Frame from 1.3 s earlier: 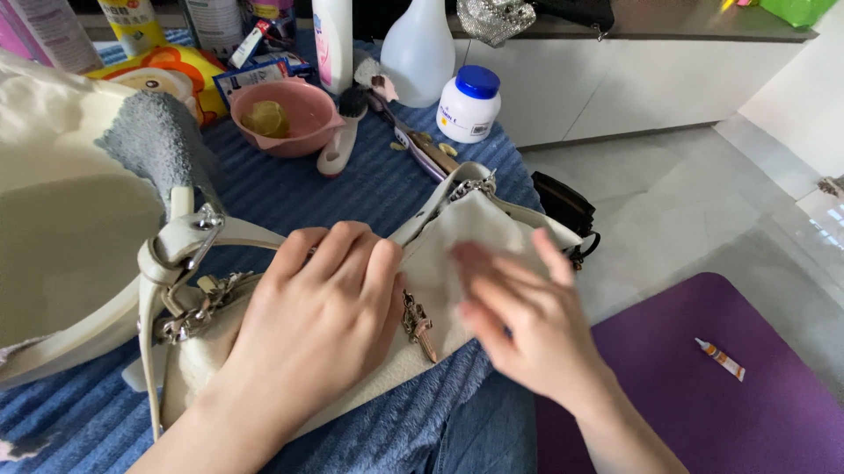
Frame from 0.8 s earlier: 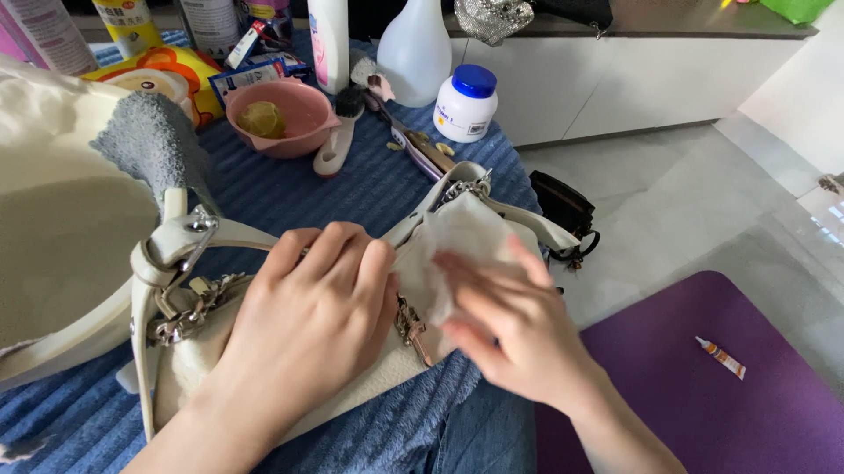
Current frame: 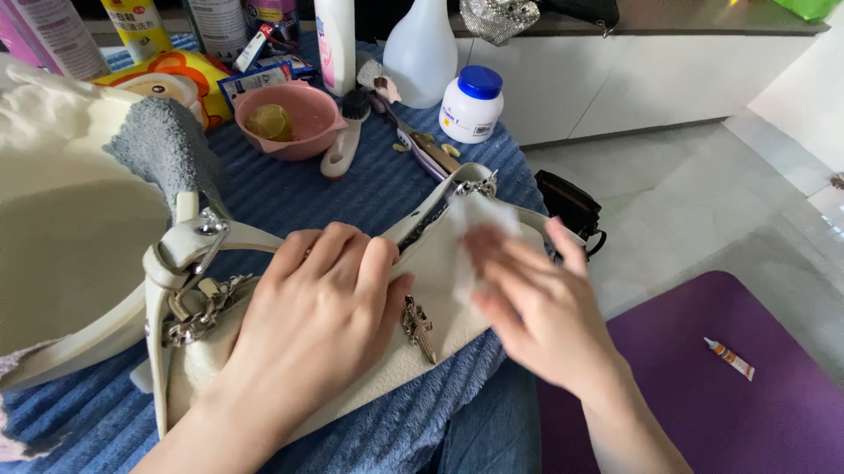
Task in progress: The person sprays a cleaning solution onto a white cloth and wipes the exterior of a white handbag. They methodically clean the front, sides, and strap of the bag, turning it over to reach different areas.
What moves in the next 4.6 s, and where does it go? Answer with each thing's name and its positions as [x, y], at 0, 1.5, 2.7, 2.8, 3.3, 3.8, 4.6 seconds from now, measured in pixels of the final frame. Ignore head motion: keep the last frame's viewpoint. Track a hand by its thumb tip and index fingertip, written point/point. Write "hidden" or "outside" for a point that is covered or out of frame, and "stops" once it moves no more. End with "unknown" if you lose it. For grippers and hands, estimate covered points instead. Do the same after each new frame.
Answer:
white cleaning wipe: [485, 242] [493, 235] [500, 243] [516, 230] [522, 225] [478, 279] [480, 249]
left hand: [407, 272]/[376, 274] [374, 257]/[352, 266] [378, 256]/[354, 265] [379, 255]/[355, 265] [375, 253]/[352, 266] stops
right hand: [473, 295]/[460, 256] [473, 244]/[488, 223] [493, 276]/[488, 242] [498, 270]/[500, 226] [505, 246]/[507, 223] [479, 314]/[465, 287] [465, 294]/[458, 257]

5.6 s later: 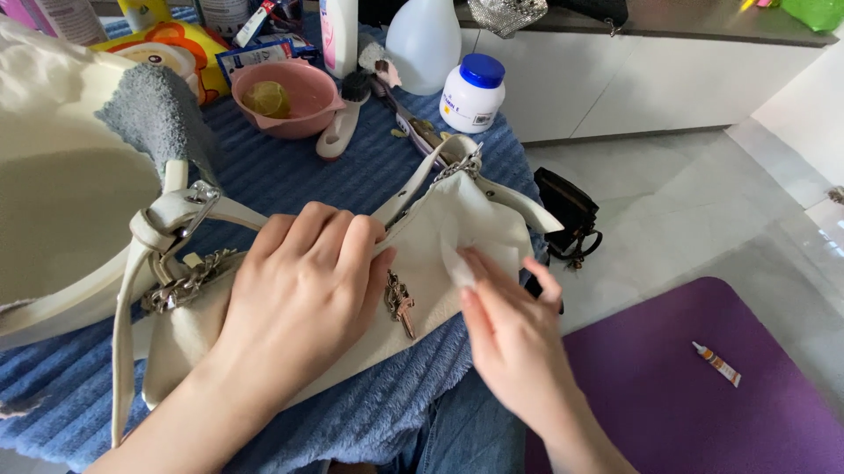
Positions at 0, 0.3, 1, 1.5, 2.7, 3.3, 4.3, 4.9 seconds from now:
white cleaning wipe: [480, 253] [471, 248] [479, 243] [493, 268] [480, 275] [501, 255] [505, 240] [502, 272]
left hand: [386, 247]/[359, 255] [385, 245]/[359, 255] [385, 243]/[356, 258] [382, 244]/[358, 256] [381, 246]/[357, 253] [380, 250]/[355, 257] [377, 250]/[352, 255] [414, 242]/[360, 244]
right hand: [467, 292]/[460, 254] [451, 287]/[447, 247] [465, 275]/[462, 235] [479, 283]/[477, 237] [482, 298]/[465, 278] [473, 248]/[485, 191] [481, 232]/[479, 209] [506, 232]/[491, 200]

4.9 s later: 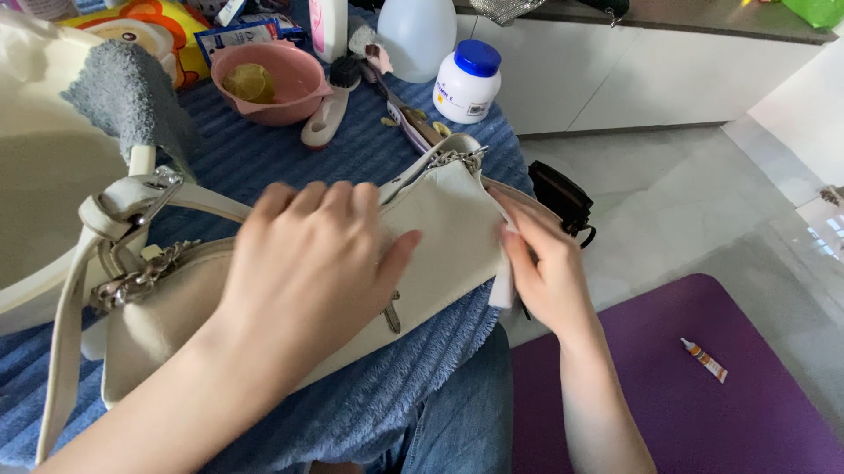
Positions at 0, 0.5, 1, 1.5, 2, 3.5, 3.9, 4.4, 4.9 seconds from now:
white leather handbag: [348, 290] [346, 280] [343, 272] [343, 275] [339, 280] [340, 297] [344, 296] [340, 300] [338, 304]
white cleaning wipe: [504, 266] [490, 280] [489, 260] [588, 201] [437, 234] [471, 217] [428, 250] [417, 250] [468, 204]
left hand: [415, 234]/[359, 235] [436, 190]/[403, 180] [440, 164]/[406, 167] [434, 160]/[402, 195] [416, 111]/[375, 191] [432, 123]/[365, 226] [435, 124]/[379, 232] [434, 125]/[373, 233] [439, 131]/[375, 238]
right hand: [508, 225]/[494, 191] [480, 285]/[473, 245] [486, 268]/[485, 225] [613, 189]/[609, 258] [405, 292]/[395, 245] [412, 291]/[460, 188] [394, 331]/[413, 225] [378, 343]/[399, 240] [420, 267]/[449, 162]

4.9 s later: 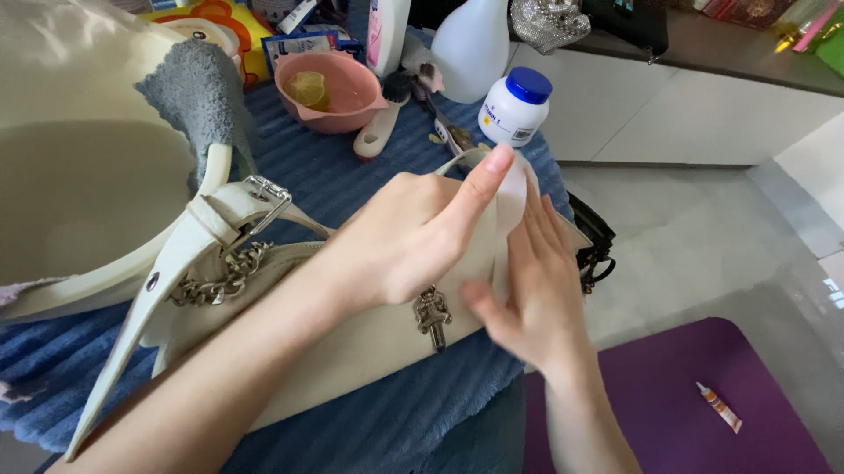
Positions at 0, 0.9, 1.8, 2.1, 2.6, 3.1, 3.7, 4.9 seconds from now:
white leather handbag: [392, 308] [389, 305] [388, 307] [385, 306] [387, 306] [384, 309] [384, 307] [376, 288]
white cleaning wipe: [514, 224] [475, 238] [454, 287] [512, 230] [482, 270] [497, 262] [495, 258] [461, 283]
left hand: [505, 154]/[430, 248] [499, 153]/[434, 253] [501, 158]/[434, 262] [495, 165]/[438, 255] [502, 163]/[439, 262] [502, 170]/[423, 251] [500, 167]/[418, 242] [458, 187]/[499, 121]
right hand: [463, 280]/[498, 181] [408, 356]/[443, 250] [418, 346]/[430, 275] [476, 270]/[500, 202] [448, 320]/[459, 247] [443, 342]/[471, 238] [447, 334]/[478, 229] [432, 342]/[422, 254]

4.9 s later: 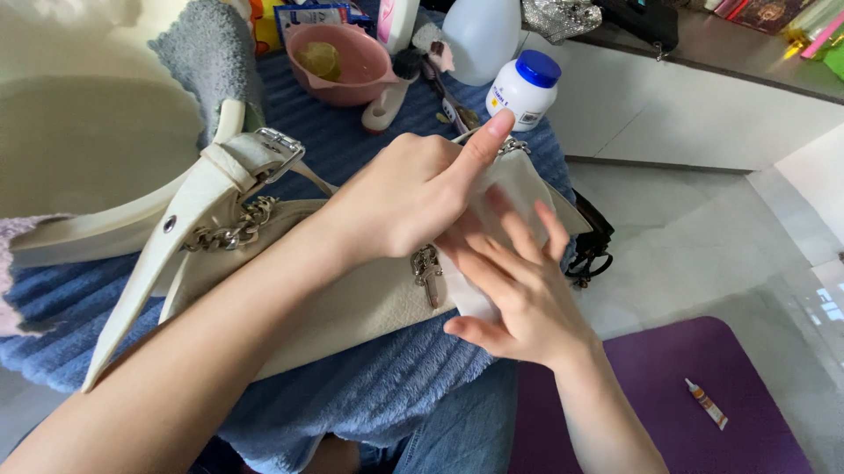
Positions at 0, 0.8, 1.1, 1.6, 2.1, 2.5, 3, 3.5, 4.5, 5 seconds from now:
white leather handbag: [389, 267] [388, 273] [384, 270] [389, 270] [387, 270] [388, 274] [389, 274] [391, 278] [407, 272] [409, 265]
white cleaning wipe: [475, 266] [468, 266] [471, 278] [487, 273] [467, 256] [466, 282] [493, 239] [491, 253] [516, 233] [518, 237]
left hand: [476, 171]/[521, 106] [465, 187]/[510, 115] [465, 181]/[513, 116] [463, 184]/[513, 114] [481, 154]/[494, 147] [468, 193]/[513, 116] [474, 186]/[520, 115] [499, 164]/[500, 167] [526, 182]/[453, 231] [323, 328]/[281, 294]
right hand: [445, 321]/[436, 236] [437, 318]/[428, 248] [450, 341]/[441, 275] [471, 304]/[460, 265] [437, 298]/[442, 225] [439, 329]/[435, 268] [454, 301]/[478, 219] [469, 283]/[483, 233] [478, 265]/[483, 212] [504, 252]/[507, 199]

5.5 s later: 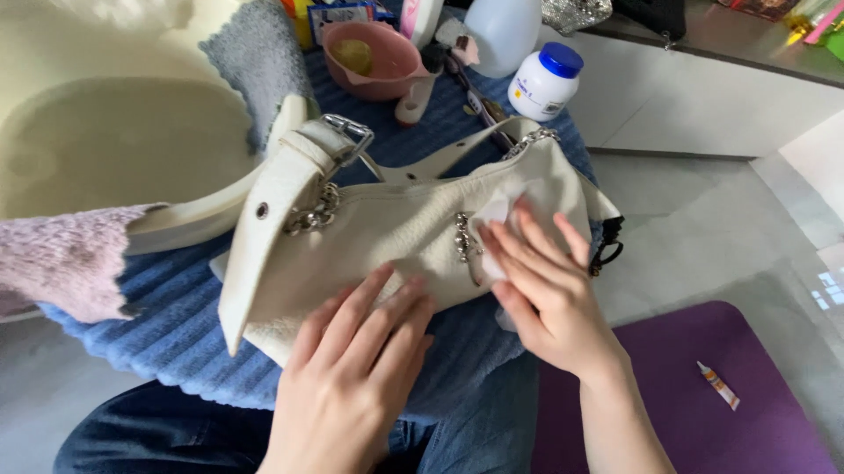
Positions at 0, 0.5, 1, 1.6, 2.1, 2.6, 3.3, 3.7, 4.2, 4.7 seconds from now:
white leather handbag: [411, 244] [419, 243] [422, 238] [424, 245] [437, 252] [445, 270] [457, 262] [449, 255] [442, 264] [448, 262]
white cleaning wipe: [504, 242] [559, 244] [507, 252] [561, 254] [581, 266] [578, 245] [396, 289] [452, 250] [389, 272] [360, 294]
left hand: [425, 333]/[428, 303] [412, 317]/[433, 277] [412, 317]/[429, 278] [434, 307]/[431, 288] [332, 299]/[278, 275] [376, 270]/[296, 208] [359, 262]/[343, 224] [355, 264]/[352, 207] [332, 261]/[345, 231] [319, 251]/[345, 224]
right hand: [497, 278]/[485, 238] [547, 265]/[544, 223] [493, 296]/[482, 250] [554, 243]/[557, 216] [626, 257]/[593, 258] [613, 219]/[617, 198] [385, 339]/[382, 276] [377, 342]/[440, 229] [332, 395]/[381, 264] [286, 438]/[324, 299]

